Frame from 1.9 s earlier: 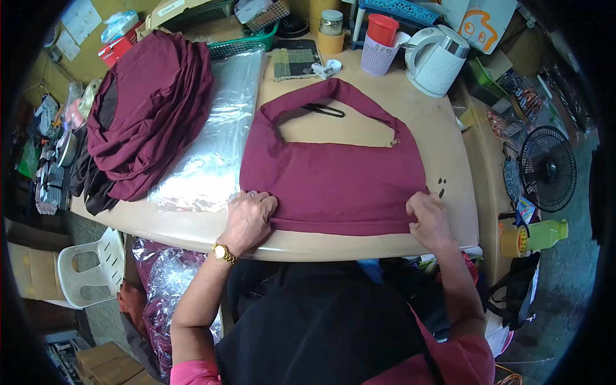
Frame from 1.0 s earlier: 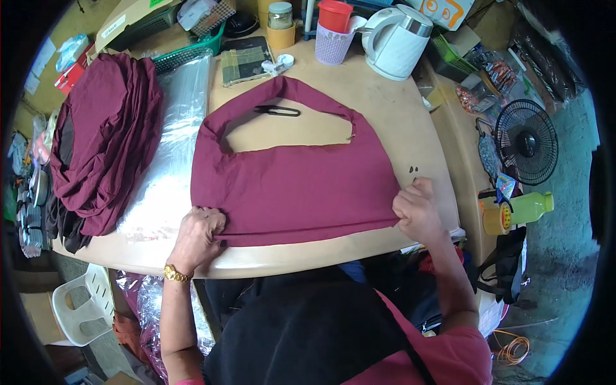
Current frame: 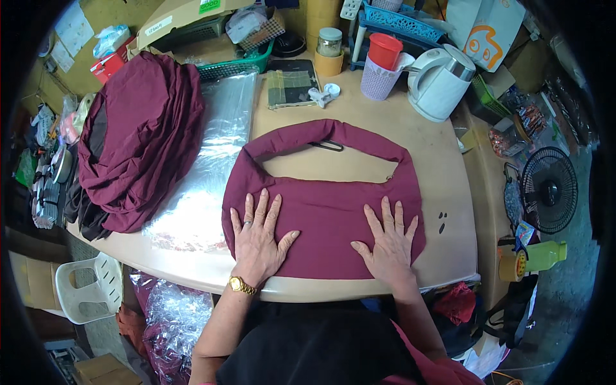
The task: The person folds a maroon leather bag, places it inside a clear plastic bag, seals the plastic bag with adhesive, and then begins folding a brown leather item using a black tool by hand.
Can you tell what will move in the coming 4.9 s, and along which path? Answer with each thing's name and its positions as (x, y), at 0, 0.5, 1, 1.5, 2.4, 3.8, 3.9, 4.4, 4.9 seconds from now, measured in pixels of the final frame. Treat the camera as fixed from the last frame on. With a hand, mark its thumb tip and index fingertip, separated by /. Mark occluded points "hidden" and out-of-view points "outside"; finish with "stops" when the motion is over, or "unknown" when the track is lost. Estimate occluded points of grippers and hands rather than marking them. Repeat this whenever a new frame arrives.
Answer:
maroon shoulder bag: (323, 223) (321, 227) (322, 218) (322, 223) (327, 225) (310, 225) (311, 224) (309, 228) (319, 228)
left hand: (297, 230)/(276, 194) (261, 132)/(283, 142) (221, 166)/(238, 155) (251, 161)/(271, 166) (297, 150)/(313, 147) (373, 177)/(368, 196) (373, 178)/(371, 194) (376, 188)/(374, 210) (301, 145)/(322, 148)
right hand: (354, 240)/(371, 204) (380, 136)/(351, 149) (429, 163)/(392, 138) (422, 153)/(391, 131) (375, 153)/(378, 160) (362, 162)/(369, 167) (365, 158)/(370, 165) (369, 157)/(375, 168) (349, 154)/(348, 138)

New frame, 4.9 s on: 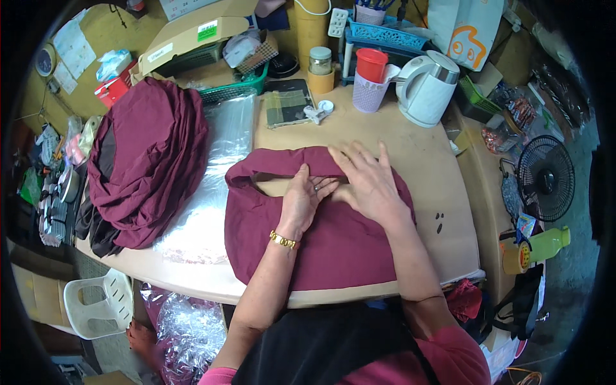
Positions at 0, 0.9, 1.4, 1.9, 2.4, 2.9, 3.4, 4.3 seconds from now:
maroon shoulder bag: (322, 236) (312, 238) (290, 245) (319, 233) (326, 238) stops
small white cloth: (315, 114) (315, 114) (315, 114) (315, 114) (315, 114) (315, 114) (323, 98) (312, 215)
left hand: (302, 160)/(322, 162) (288, 202)/(305, 209) (249, 185)/(246, 158) (311, 221)/(308, 191) (342, 233)/(333, 201) (334, 247)/(326, 213) (338, 231)/(333, 200) (341, 263)/(332, 230)
right hand: (346, 166)/(345, 151) (273, 170)/(287, 169) (278, 175)/(283, 163) (342, 217)/(344, 185) (357, 130)/(362, 127) (328, 163)/(331, 159) (320, 98)/(325, 97) (322, 214)/(317, 210)

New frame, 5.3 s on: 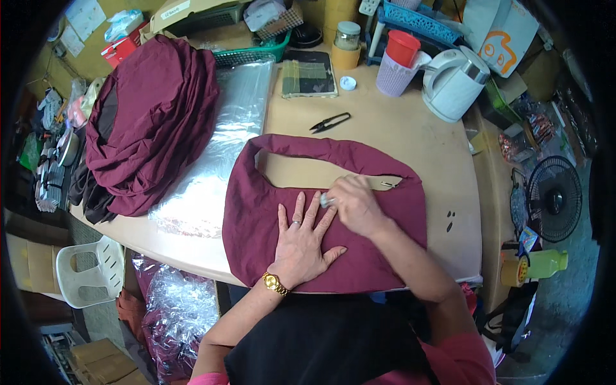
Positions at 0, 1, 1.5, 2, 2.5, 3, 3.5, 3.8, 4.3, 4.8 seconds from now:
maroon shoulder bag: (327, 237) (327, 237) (327, 237) (329, 219) (335, 222) (335, 222) (335, 222) (340, 220) (336, 217) (329, 218)
small white cloth: (327, 200) (331, 200) (343, 70) (343, 70) (343, 70) (349, 65) (349, 81) stops
left hand: (342, 247)/(331, 206) (328, 244)/(326, 211) (281, 184)/(272, 153) (296, 212)/(286, 174) (317, 248)/(303, 206) (317, 246)/(301, 207) (299, 283)/(307, 239) (254, 243)/(260, 232) (298, 252)/(298, 237) (367, 297)/(392, 279)
right hand: (343, 188)/(341, 189) (344, 198)/(338, 197) (347, 131)/(346, 101) (365, 215)/(372, 175) (355, 112)/(350, 97) (350, 56)/(348, 62) (386, 241)/(379, 213) (426, 239)/(428, 234) (385, 246)/(385, 228) (382, 212)/(391, 213)

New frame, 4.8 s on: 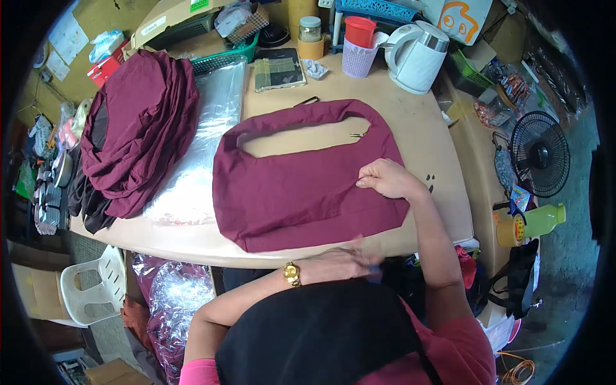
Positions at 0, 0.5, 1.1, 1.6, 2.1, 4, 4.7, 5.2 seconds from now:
clear plastic bag: hidden hidden hidden hidden hidden (122, 315) (223, 285) (246, 262)
left hand: (357, 267)/(379, 244) (285, 256)/(282, 230) (194, 212)/(188, 188) (187, 202)/(187, 189) (196, 180)/(181, 160) outside (250, 228)/(236, 206) (274, 211)/(261, 214)
right hand: (360, 181)/(370, 182) (382, 226)/(377, 189) (329, 193)/(327, 163) (189, 175)/(193, 173) (221, 217)/(219, 214) (167, 206)/(168, 195) (252, 233)/(251, 229) (302, 200)/(304, 189)

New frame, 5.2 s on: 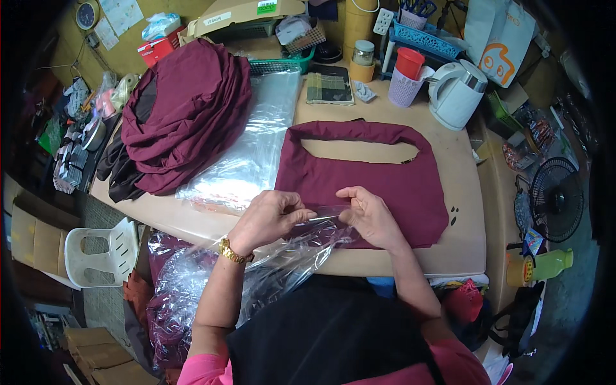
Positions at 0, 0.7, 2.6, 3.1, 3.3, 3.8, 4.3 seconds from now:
clear plastic bag: (274, 260) (282, 257) (296, 224) (284, 233) (325, 225) (299, 201) (290, 205)
left hand: (312, 216)/(297, 217) (319, 196)/(309, 199) (232, 179)/(240, 180) (195, 175)/(207, 177) (261, 217)/(263, 216) (204, 157)/(221, 164) (194, 164)/(205, 181)
right hand: (338, 211)/(340, 201) (340, 192)/(340, 201) (409, 221)/(404, 223) (381, 241)/(381, 240) (425, 169)/(409, 185) (383, 216)/(379, 219) (374, 244)/(371, 240)

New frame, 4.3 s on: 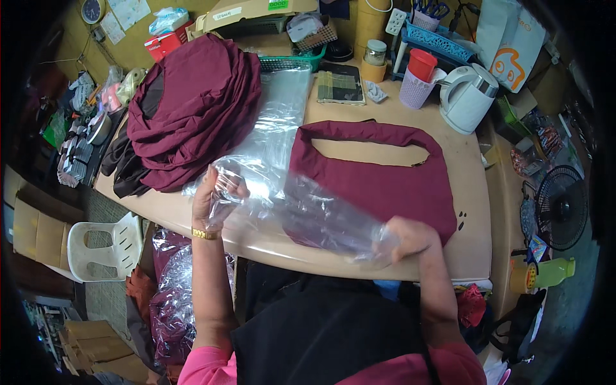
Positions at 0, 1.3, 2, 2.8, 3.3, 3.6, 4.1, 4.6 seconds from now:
maroon shoulder bag: (372, 200) (380, 200) (383, 210) (386, 214) (355, 201) (353, 201) (345, 207) (410, 164)
clear plastic bag: (298, 207) (287, 128) (339, 140) (354, 160) (265, 187) (275, 186) (242, 129) (282, 130)
left hand: (200, 162)/(212, 180) (331, 192)/(324, 152) (376, 221)/(360, 177) (376, 257)/(377, 208) (218, 225)/(211, 214) (233, 226)/(231, 231) (184, 177)/(192, 140) (285, 193)/(286, 130)
right hand: (382, 247)/(379, 243) (363, 237)/(377, 202) (402, 283)/(404, 248) (436, 247)/(432, 237) (337, 174)/(337, 170) (332, 183)/(327, 179) (324, 197)/(323, 187) (448, 153)/(443, 134)

